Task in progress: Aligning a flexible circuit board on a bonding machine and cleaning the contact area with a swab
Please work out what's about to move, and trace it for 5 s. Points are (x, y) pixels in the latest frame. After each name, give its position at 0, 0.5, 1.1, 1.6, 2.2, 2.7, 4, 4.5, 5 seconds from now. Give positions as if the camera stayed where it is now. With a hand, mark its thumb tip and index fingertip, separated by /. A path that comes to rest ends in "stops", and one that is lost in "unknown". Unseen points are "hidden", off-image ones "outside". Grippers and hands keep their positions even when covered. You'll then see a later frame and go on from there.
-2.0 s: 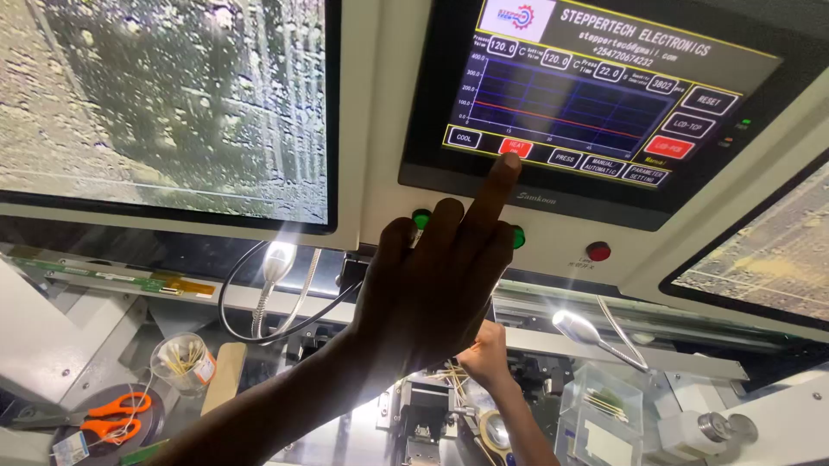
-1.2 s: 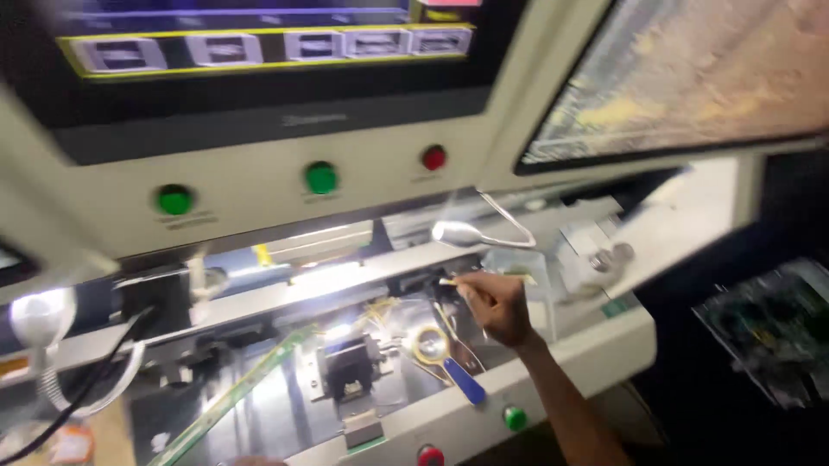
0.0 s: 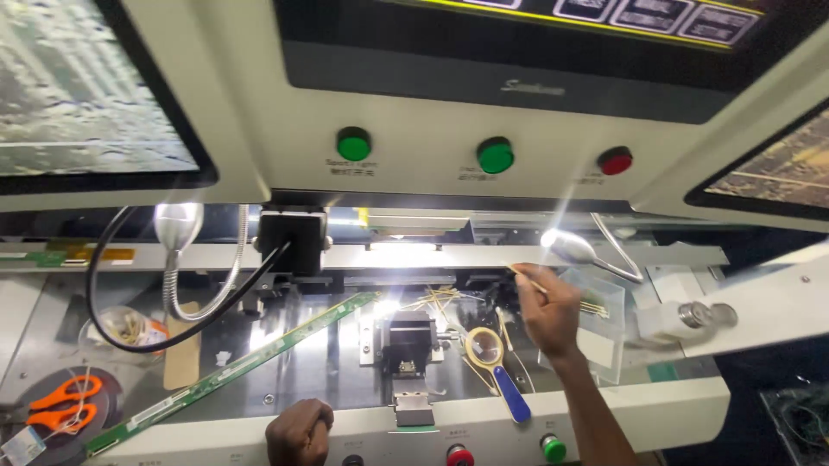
wooden cotton swab: (530, 281) (407, 248) (414, 248) (428, 248) (409, 250) (409, 247) (420, 248) (439, 248) (425, 246)
right hand: (521, 279)/(514, 269) (408, 250)/(397, 242) (422, 248)/(405, 241) (437, 249)/(424, 241) (415, 252)/(396, 240) (419, 252)/(401, 241) (430, 250)/(429, 260) (451, 252)/(433, 242) (442, 251)/(419, 240)

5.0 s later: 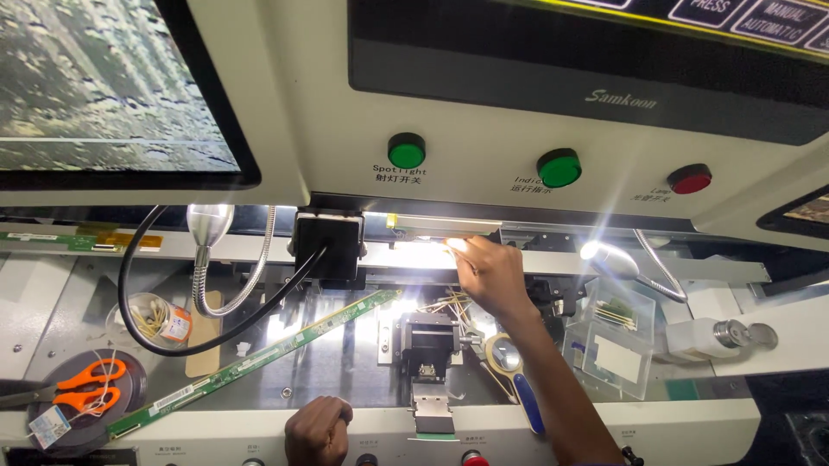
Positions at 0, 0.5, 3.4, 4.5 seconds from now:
wooden cotton swab: (452, 249) (462, 251) (740, 342) (447, 252)
right hand: (469, 255)/(446, 242) (473, 254)/(454, 244) (727, 331)/(720, 324) (451, 251)/(444, 247)

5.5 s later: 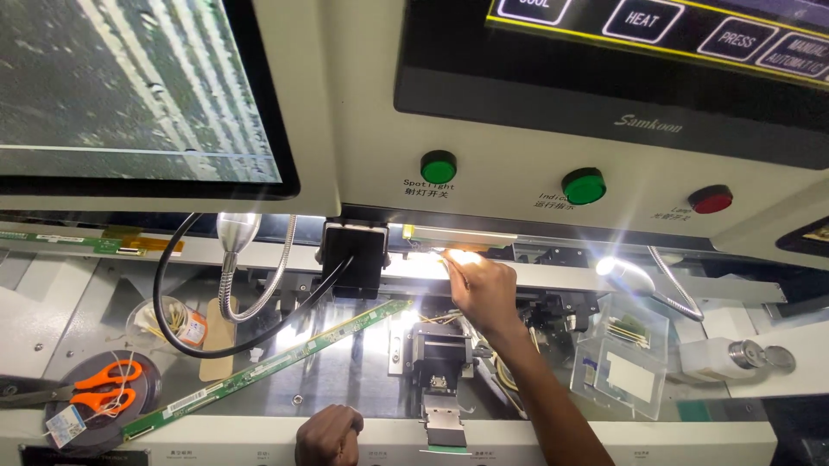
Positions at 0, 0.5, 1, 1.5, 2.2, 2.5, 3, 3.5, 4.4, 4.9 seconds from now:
wooden cotton swab: (449, 260) (468, 262) (478, 263) (454, 260) (478, 258) (476, 259) (466, 258) (476, 261) (446, 255) (466, 260)
right hand: (455, 265)/(446, 255) (472, 265)/(461, 260) (482, 266)/(466, 257) (463, 265)/(454, 258) (488, 263)/(471, 255) (489, 263)/(470, 254) (479, 261)/(462, 254) (485, 265)/(468, 256) (465, 265)/(447, 255) (471, 265)/(459, 257)

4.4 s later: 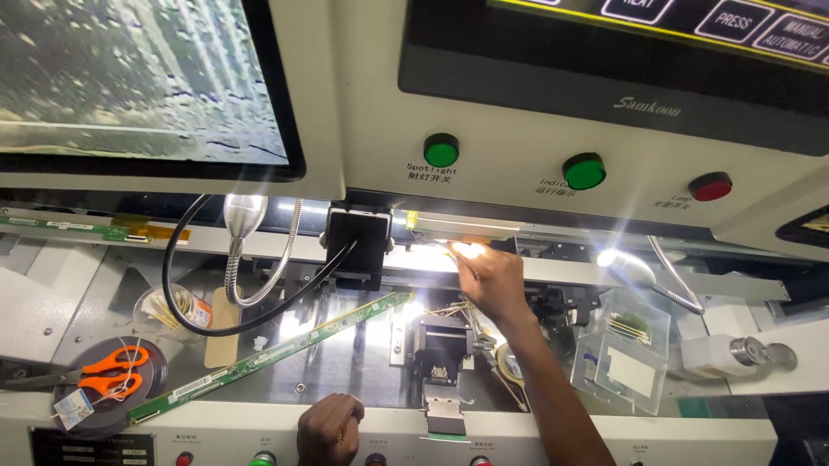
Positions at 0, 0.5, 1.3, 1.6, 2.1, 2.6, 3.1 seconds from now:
wooden cotton swab: (449, 249) (469, 254) (470, 257) (459, 252) (452, 250) (445, 250) (456, 252)
right hand: (468, 259)/(450, 248) (474, 259)/(462, 251) (476, 257)/(467, 257) (465, 257)/(459, 254) (460, 257)/(451, 253) (456, 259)/(443, 248) (466, 260)/(452, 252)

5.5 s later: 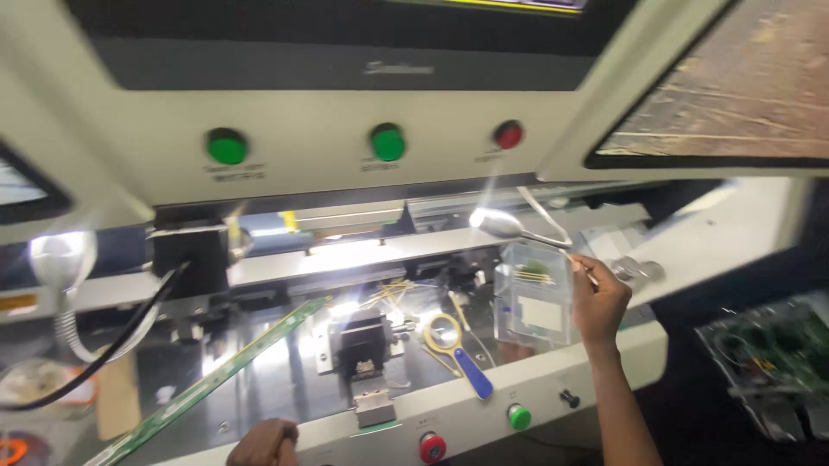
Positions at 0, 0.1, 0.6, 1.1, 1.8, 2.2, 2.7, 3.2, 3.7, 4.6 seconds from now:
wooden cotton swab: (583, 269) (510, 264) (347, 248) (346, 248) (366, 242) (364, 243) (377, 241) (368, 243) (378, 244) (345, 247)
right hand: (580, 266)/(573, 260) (510, 265)/(501, 255) (349, 251)/(339, 245) (356, 251)/(337, 243) (377, 245)/(358, 239) (376, 246)/(356, 237) (388, 243)/(368, 237) (377, 245)/(359, 237) (389, 244)/(369, 237) (356, 252)/(327, 240)

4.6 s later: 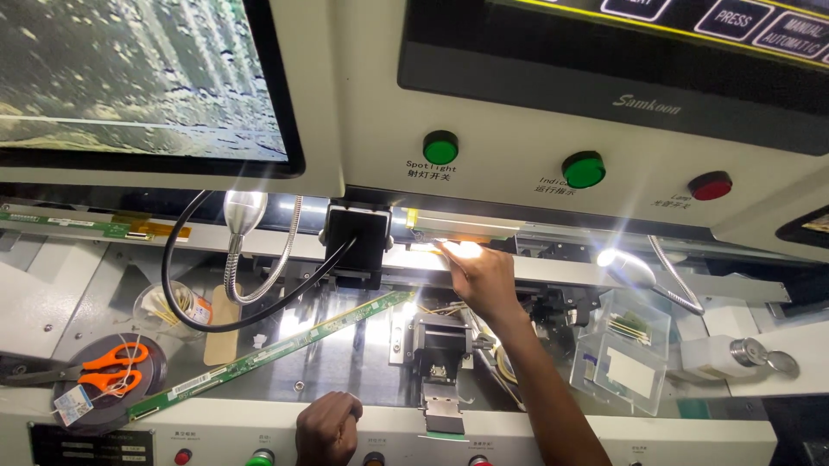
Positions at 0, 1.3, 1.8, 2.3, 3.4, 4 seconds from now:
wooden cotton swab: (447, 251) (788, 379) (773, 365) (681, 333) (451, 252) (477, 255)
right hand: (455, 259)/(433, 240) (794, 380)/(785, 369) (779, 373)/(769, 358) (685, 332)/(675, 322) (458, 260)/(442, 245) (485, 259)/(470, 251)

